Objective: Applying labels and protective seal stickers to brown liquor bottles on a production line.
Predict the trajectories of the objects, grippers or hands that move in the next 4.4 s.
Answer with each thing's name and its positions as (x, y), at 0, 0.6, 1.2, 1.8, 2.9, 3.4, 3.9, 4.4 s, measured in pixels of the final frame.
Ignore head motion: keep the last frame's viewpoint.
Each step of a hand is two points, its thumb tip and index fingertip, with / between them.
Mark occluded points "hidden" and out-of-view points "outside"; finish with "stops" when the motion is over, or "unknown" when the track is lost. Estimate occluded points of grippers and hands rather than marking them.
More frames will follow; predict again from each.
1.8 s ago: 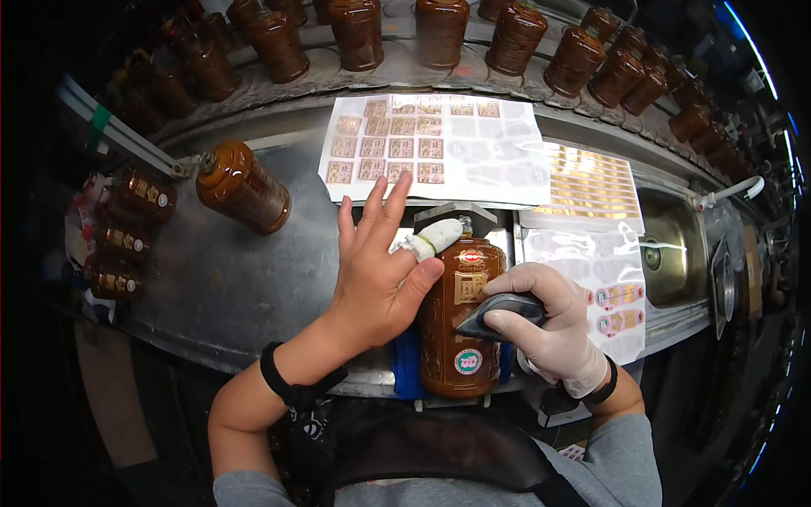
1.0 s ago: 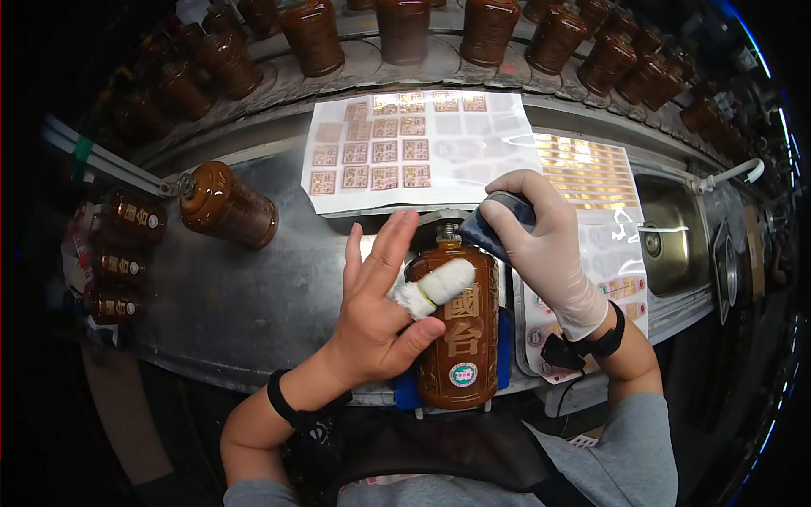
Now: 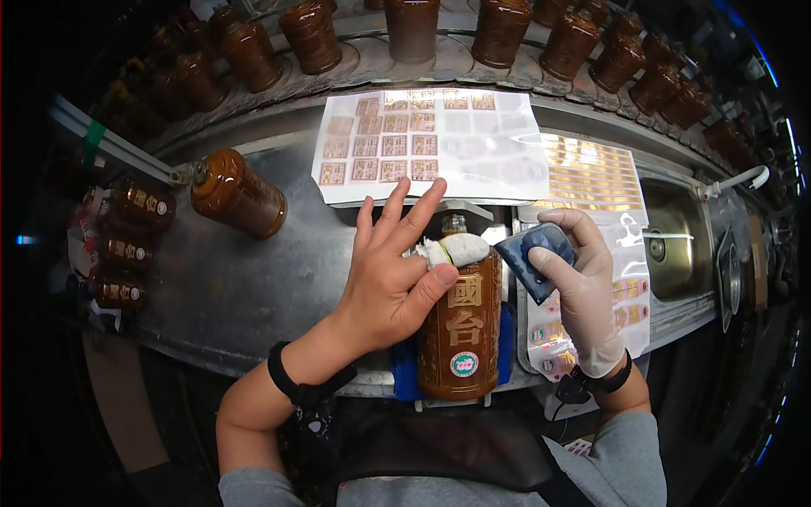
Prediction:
dark blue scraper: (535, 257) (535, 279) (525, 287) (468, 372) (485, 399) (537, 306) (520, 324) (473, 385)
left hand: (450, 274)/(449, 246) (462, 339)/(471, 309) (419, 352)/(423, 307) (440, 339)/(442, 288) (445, 333)/(416, 265) (466, 363)/(470, 319) (439, 342)/(437, 287) (400, 376)/(414, 346)
right hand: (536, 254)/(541, 217) (531, 281)/(543, 238) (516, 293)/(523, 268) (495, 378)/(474, 377) (495, 395)/(492, 387) (533, 303)/(544, 287) (517, 326)/(526, 310) (498, 393)/(490, 391)

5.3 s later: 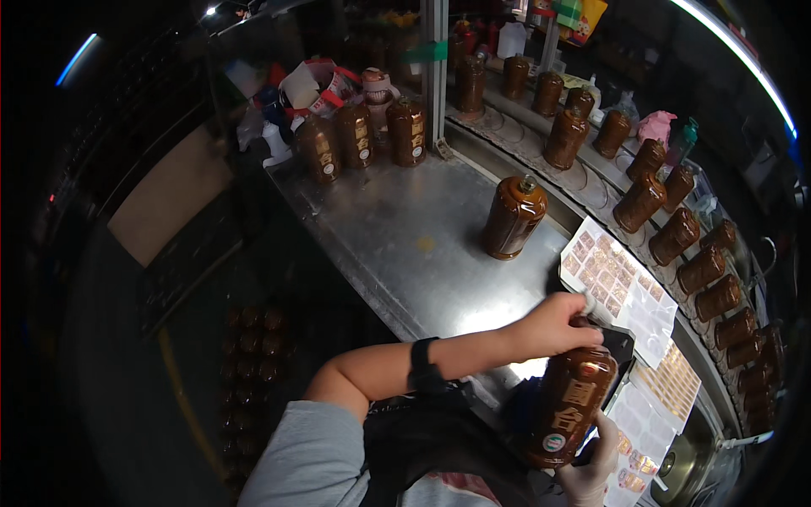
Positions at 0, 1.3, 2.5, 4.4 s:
brown liquor bottle: (573, 399) (354, 133) stops
brown liquor bottle: (513, 218) (513, 218) (518, 343) (526, 304)
dark blue scraper: (587, 449) (576, 389) hidden (613, 312)
left hand: (600, 337)/(605, 323) (445, 148)/(432, 118) (550, 300)/(538, 288) (479, 353)/(491, 335)
right hand: (555, 444)/(597, 410) (562, 383)/(580, 355) (495, 376)/(544, 341) (610, 282)/(614, 280)

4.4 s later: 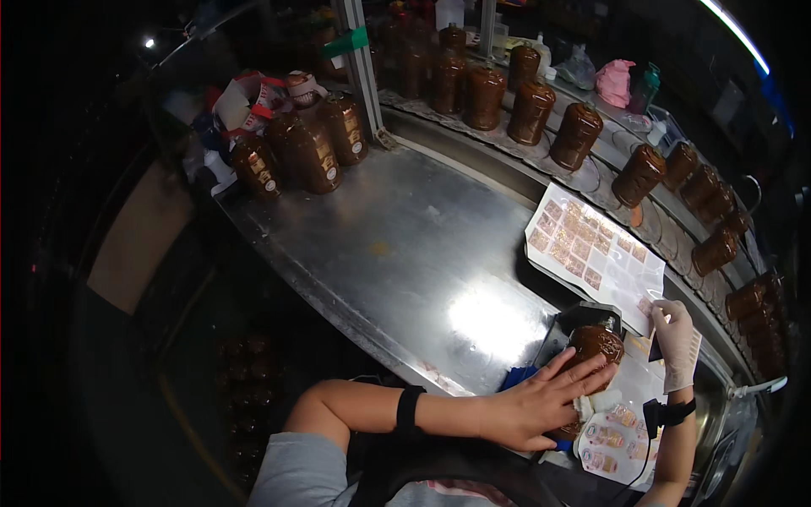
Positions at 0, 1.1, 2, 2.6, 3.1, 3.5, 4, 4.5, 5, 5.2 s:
dark blue scraper: (658, 346) (625, 427) (604, 431) (605, 425) (602, 426) (603, 423) (594, 431) (625, 390) (617, 400) (612, 394)
square gold-character label: (646, 304) (625, 383) (599, 384) stops
left hand: (553, 451)/(561, 426) (554, 426)/(586, 352) (592, 382)/(586, 330) (591, 370)/(586, 331) (594, 382)/(586, 334) (594, 381)/(583, 330) (594, 379)/(585, 333) (585, 391)/(580, 331) (587, 387)/(581, 329) (596, 363)/(587, 311)
right hand: (655, 315)/(657, 309) (629, 387)/(631, 391) (603, 391)/(609, 392) (604, 385)/(609, 387) (604, 385)/(609, 388) (607, 385)/(613, 386) (595, 388)/(607, 388) (632, 380)/(629, 371) (623, 392)/(631, 384) (620, 391)/(633, 379)

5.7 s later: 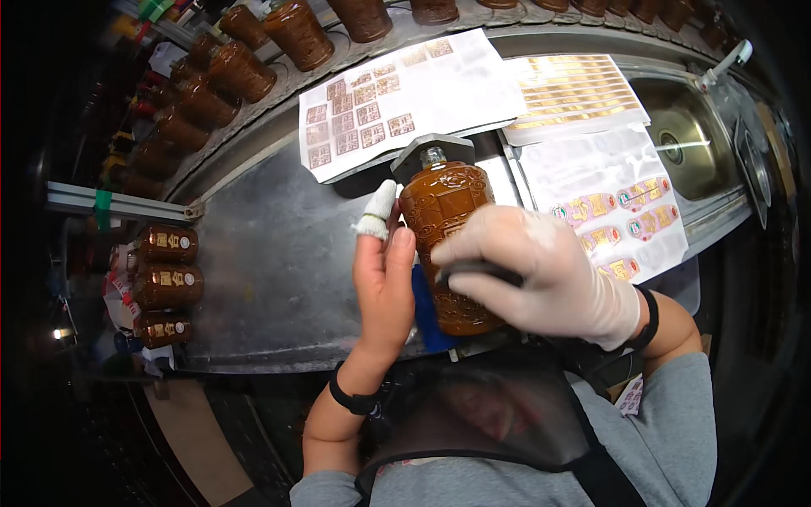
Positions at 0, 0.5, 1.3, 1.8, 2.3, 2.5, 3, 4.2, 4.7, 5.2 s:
dark blue scraper: (479, 273) (534, 198) (502, 171) (554, 233) (681, 241) (684, 241) (678, 244) hidden (685, 212) (564, 219)
long gold-character label with red and green logos: (653, 222) (653, 222) (653, 222) (653, 222) (649, 217) (648, 217) (648, 217) (666, 148) (633, 156) (459, 250)
left hand: (403, 226)/(384, 185) (462, 267)/(455, 215) (418, 257)/(397, 195) (452, 320)/(425, 253) (495, 315)/(508, 260) (478, 325)/(469, 253) unknown
right hand: (471, 263)/(454, 241) (537, 178)/(532, 157) (491, 187)/(487, 163) (562, 224)/(552, 201) (668, 207)/(678, 208) (674, 204)/(678, 212) (671, 204)/(676, 210) (673, 151)/(680, 149) (667, 151)/(673, 149) (474, 184)/(487, 170)

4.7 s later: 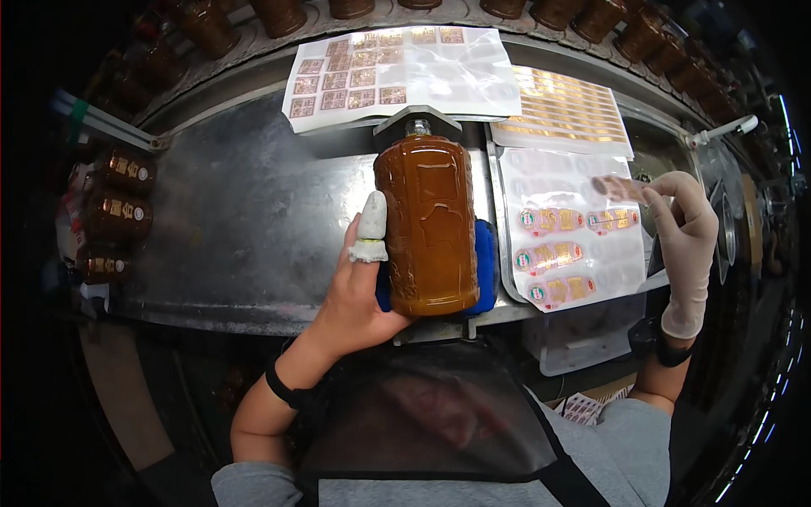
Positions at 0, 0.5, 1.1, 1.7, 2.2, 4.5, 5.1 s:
dark blue scraper: (656, 253) (550, 223) (512, 202) (509, 203) (509, 202) (507, 233) (506, 232)
long gold-character label with red and green logos: (620, 189) (434, 229) (437, 209) stops
left hand: (424, 302)/(382, 200) (402, 297)/(382, 186) (443, 272)/(393, 181) (447, 275)/(391, 181) (445, 278)/(392, 184) (422, 161)/(400, 142) (424, 157)/(405, 138)
right hand: (653, 193)/(659, 193) (467, 166)/(482, 156) (444, 151)/(456, 144) (441, 150)/(453, 144) (440, 152)/(450, 146) (458, 169)/(473, 147) (457, 163)/(468, 143)

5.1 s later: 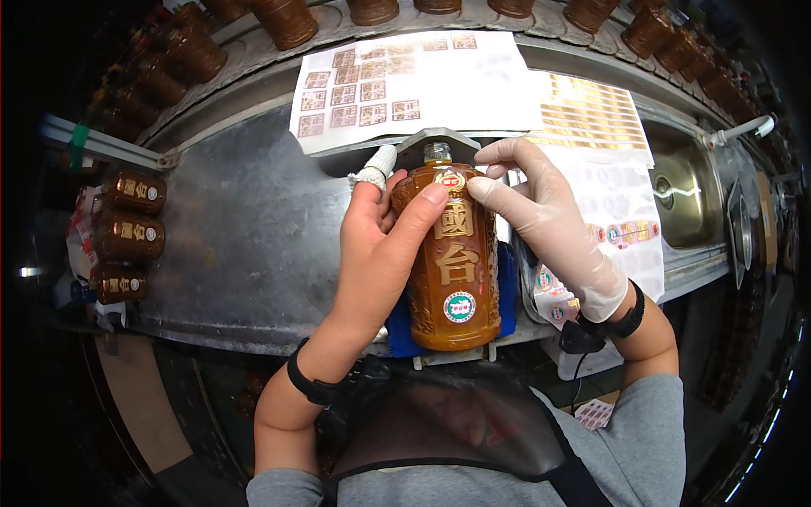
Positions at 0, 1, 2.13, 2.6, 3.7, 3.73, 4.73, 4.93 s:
dark blue scraper: (525, 257) (535, 316) (527, 324) hidden hidden hidden hidden hidden
left hand: (439, 187)/(417, 161) (439, 262)/(394, 188) (445, 274)/(393, 193) (448, 272)/(400, 197) (456, 300)/(402, 201) (456, 301)/(403, 202) (453, 270)/(400, 198) (451, 271)/(402, 199)
right hand: (472, 189)/(483, 163) (482, 259)/(498, 195) (479, 266)/(499, 191) (472, 271)/(499, 194) (461, 273)/(500, 191) stops

